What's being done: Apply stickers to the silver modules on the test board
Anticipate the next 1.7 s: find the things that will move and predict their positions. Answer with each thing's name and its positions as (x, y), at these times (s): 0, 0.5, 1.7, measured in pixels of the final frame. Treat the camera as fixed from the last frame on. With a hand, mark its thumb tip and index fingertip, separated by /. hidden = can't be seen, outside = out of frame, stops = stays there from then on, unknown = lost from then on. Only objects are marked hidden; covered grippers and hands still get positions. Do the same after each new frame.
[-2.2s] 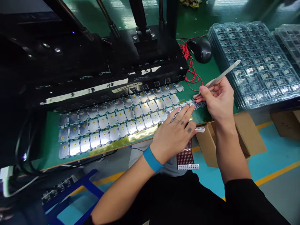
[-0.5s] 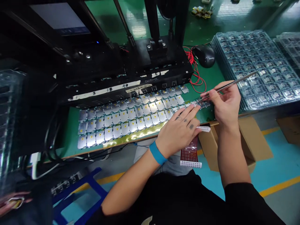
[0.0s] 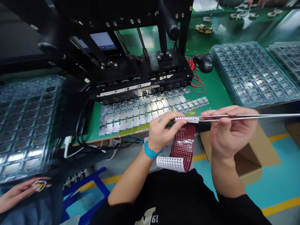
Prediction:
metal tweezers: (251, 117) (235, 125) (228, 85)
dark red sticker sheet: (183, 144) (174, 154) (199, 144)
left hand: (186, 121)/(184, 118) (173, 127)/(172, 125) (208, 126)/(203, 121)
right hand: (222, 117)/(228, 115) (196, 124)/(209, 125) (212, 86)/(216, 89)

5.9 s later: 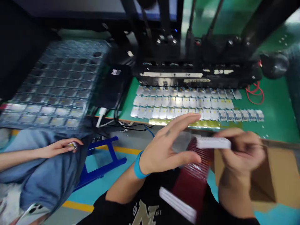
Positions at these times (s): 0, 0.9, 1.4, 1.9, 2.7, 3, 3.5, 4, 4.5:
metal tweezers: hidden (256, 135) (262, 154) (261, 155) outside (299, 106) (296, 105) (297, 106) outside
dark red sticker sheet: hidden (178, 172) (181, 175) (181, 176) (238, 149) (222, 165) (220, 167) stops
left hand: (199, 160)/(199, 120) (194, 139)/(193, 136) (196, 142)/(196, 139) (196, 144)/(196, 140) (230, 150)/(232, 146) (242, 144)/(236, 138) stops

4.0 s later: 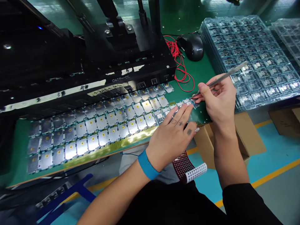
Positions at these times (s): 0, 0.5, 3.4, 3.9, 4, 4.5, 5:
metal tweezers: (219, 80) (225, 85) hidden hidden hidden (262, 64) (262, 64)
dark red sticker sheet: (183, 165) (182, 166) hidden hidden hidden (201, 54) (201, 54)
right hand: (198, 83)/(205, 85) (198, 90)/(206, 90) unknown

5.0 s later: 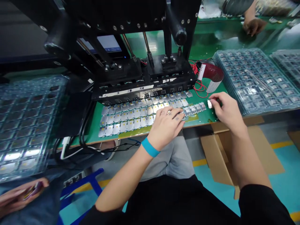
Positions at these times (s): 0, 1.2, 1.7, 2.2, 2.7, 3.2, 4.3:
silver module: (198, 108) (204, 105) hidden hidden hidden hidden hidden
silver module: (193, 110) (193, 110) (197, 108) (198, 107) hidden hidden hidden
left hand: (184, 121)/(183, 116) (184, 114)/(182, 110) (189, 117)/(184, 111) (186, 106)/(184, 108) (187, 113)/(186, 110) (187, 127)/(189, 118) (191, 126)/(190, 118)
right hand: (211, 100)/(208, 100) (204, 99)/(202, 105) (198, 112)/(194, 108) (201, 101)/(198, 104) (198, 109)/(196, 109) (193, 113)/(189, 113) (194, 106)/(191, 105)

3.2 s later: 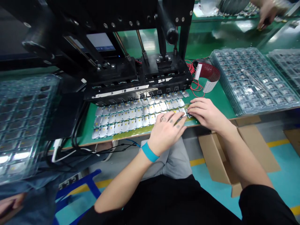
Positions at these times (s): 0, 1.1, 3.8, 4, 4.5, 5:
metal tweezers: (255, 81) (255, 81) (205, 126) (189, 138) (216, 105) (202, 103)
left hand: (184, 127)/(186, 118) (188, 126)/(187, 118) (200, 141)/(199, 116) (199, 144)/(204, 140) (182, 138)/(182, 126) (182, 137)/(184, 126)
right hand: (190, 113)/(187, 113) (191, 106)/(188, 105) (217, 131)/(209, 128) (191, 150)/(190, 145) (198, 122)/(205, 115) (191, 117)/(198, 110)

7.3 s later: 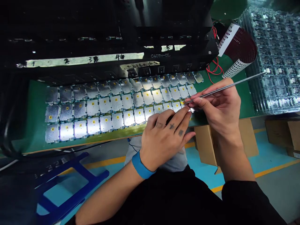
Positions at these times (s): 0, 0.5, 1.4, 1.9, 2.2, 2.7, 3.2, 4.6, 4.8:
metal tweezers: (225, 88) (226, 86) (253, 116) (235, 125) (231, 126) (266, 108) (224, 82) stops
left hand: (192, 130)/(190, 112) (191, 129)/(190, 112) (190, 127)/(189, 114) (187, 126)/(188, 114) (186, 126)/(188, 114) (185, 125)/(189, 114) (190, 128)/(189, 111) stops
right hand: (192, 98)/(205, 95) (193, 94)/(207, 92) (211, 115)/(231, 112) (201, 122)/(214, 121) (198, 123)/(208, 122) (215, 106)/(232, 103) (192, 96)/(203, 91) (191, 94)/(205, 90) (190, 95)/(206, 90)

